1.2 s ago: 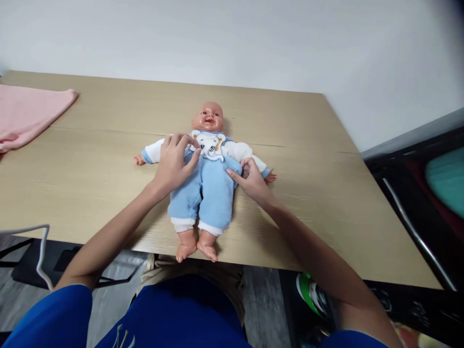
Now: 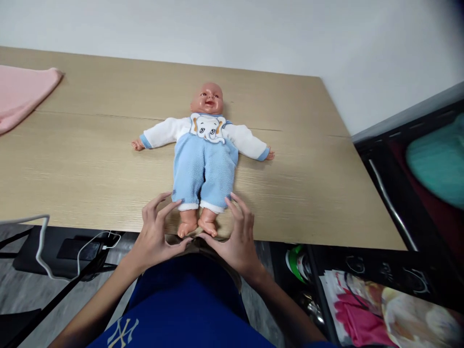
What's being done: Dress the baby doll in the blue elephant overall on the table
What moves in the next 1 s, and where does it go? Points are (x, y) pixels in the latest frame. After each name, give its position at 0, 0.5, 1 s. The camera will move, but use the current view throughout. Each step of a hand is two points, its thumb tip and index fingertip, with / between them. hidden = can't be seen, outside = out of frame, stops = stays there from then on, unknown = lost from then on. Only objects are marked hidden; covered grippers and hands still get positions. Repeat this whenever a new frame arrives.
left hand: (189, 234)/(182, 201) (210, 231)/(211, 202) (227, 157)/(224, 140)
right hand: (202, 230)/(227, 198) (212, 227)/(220, 208) (257, 168)/(274, 143)

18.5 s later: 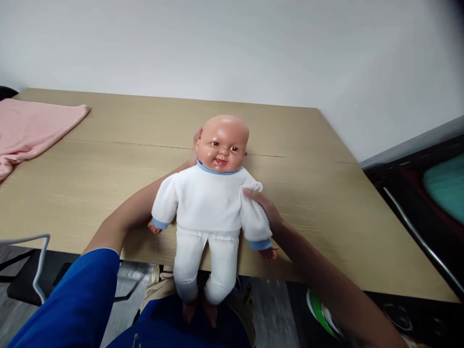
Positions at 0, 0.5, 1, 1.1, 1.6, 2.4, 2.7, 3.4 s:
baby doll: (210, 211) (210, 194) (211, 180) stops
left hand: (202, 124)/(237, 131) (203, 119)/(221, 125) (204, 115)/(216, 122) (206, 112)/(220, 121) (207, 116)/(220, 121) (211, 113)/(222, 129) (210, 111)/(222, 130) unknown
right hand: (238, 188)/(233, 191) (243, 181)/(236, 186) (238, 184)/(245, 174) stops

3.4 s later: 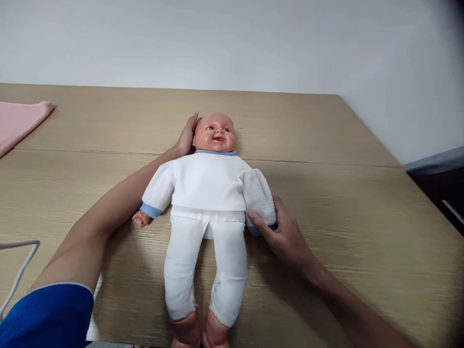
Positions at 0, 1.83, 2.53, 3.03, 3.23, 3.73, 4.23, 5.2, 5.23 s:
blue elephant overall: hidden (247, 320) hidden hidden hidden hidden outside outside outside
right hand: (247, 209)/(252, 191) (257, 290)/(260, 290) unknown

